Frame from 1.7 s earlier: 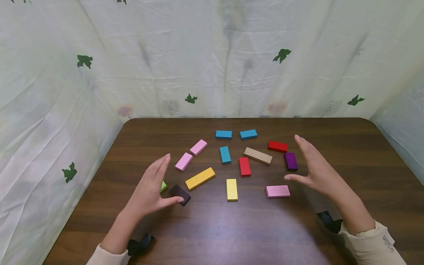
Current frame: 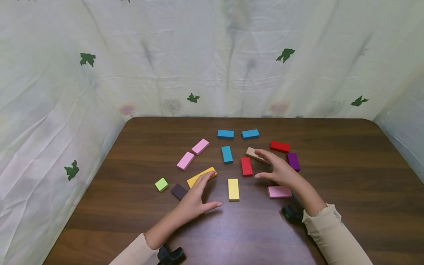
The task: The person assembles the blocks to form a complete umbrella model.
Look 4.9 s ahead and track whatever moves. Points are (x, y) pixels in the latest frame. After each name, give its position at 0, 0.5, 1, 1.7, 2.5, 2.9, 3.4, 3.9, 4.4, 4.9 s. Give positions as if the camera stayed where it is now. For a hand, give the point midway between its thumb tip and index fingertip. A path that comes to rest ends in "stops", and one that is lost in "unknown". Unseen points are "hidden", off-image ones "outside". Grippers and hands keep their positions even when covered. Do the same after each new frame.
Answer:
light yellow block: (233, 189) (233, 189) (233, 189) (239, 193) (241, 195) stops
red block: (246, 166) (246, 166) (246, 166) (244, 170) (241, 174) stops
left hand: (212, 187) (219, 188) (224, 187) (230, 191) (232, 193) (231, 193) (232, 195) stops
right hand: (249, 164) (244, 166) (242, 165) (239, 168) (236, 172) (235, 173) (234, 175) (234, 179) stops

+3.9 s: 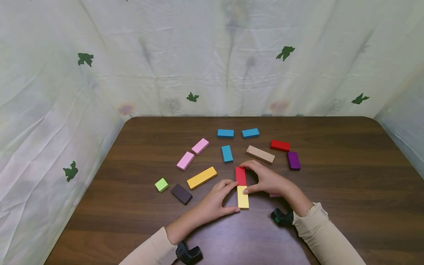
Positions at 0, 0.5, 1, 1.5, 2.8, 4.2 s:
long orange-yellow block: (201, 177) (201, 177) (201, 177) (201, 177) (198, 176) (193, 171)
left hand: (233, 195) (234, 195) (234, 196) (233, 195) (222, 177) (220, 152)

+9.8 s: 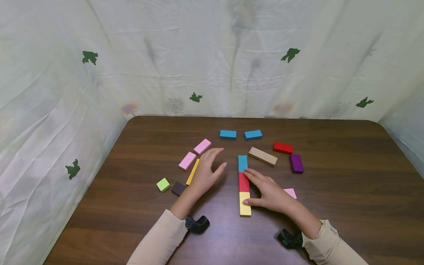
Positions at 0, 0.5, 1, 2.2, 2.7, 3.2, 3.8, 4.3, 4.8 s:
long orange-yellow block: (193, 172) (193, 172) (193, 172) (200, 169) (212, 162) (222, 154) (227, 153) (231, 151) (232, 151)
left hand: (219, 156) (207, 162) (199, 164) (195, 165) (207, 160) (217, 152) (222, 152) (226, 149) (227, 150)

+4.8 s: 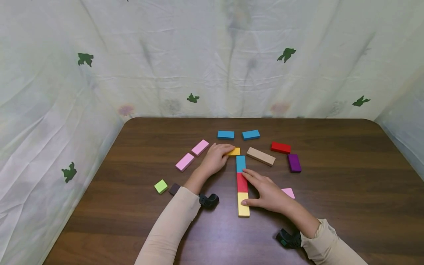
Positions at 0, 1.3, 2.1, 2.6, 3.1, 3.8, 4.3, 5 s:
left hand: (225, 150) (229, 159) (232, 166) stops

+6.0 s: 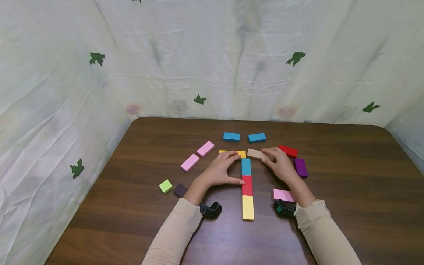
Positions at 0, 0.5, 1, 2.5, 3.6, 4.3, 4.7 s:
right hand: (255, 154) (253, 155) (253, 155) (257, 146) (288, 156) (292, 166) (291, 168)

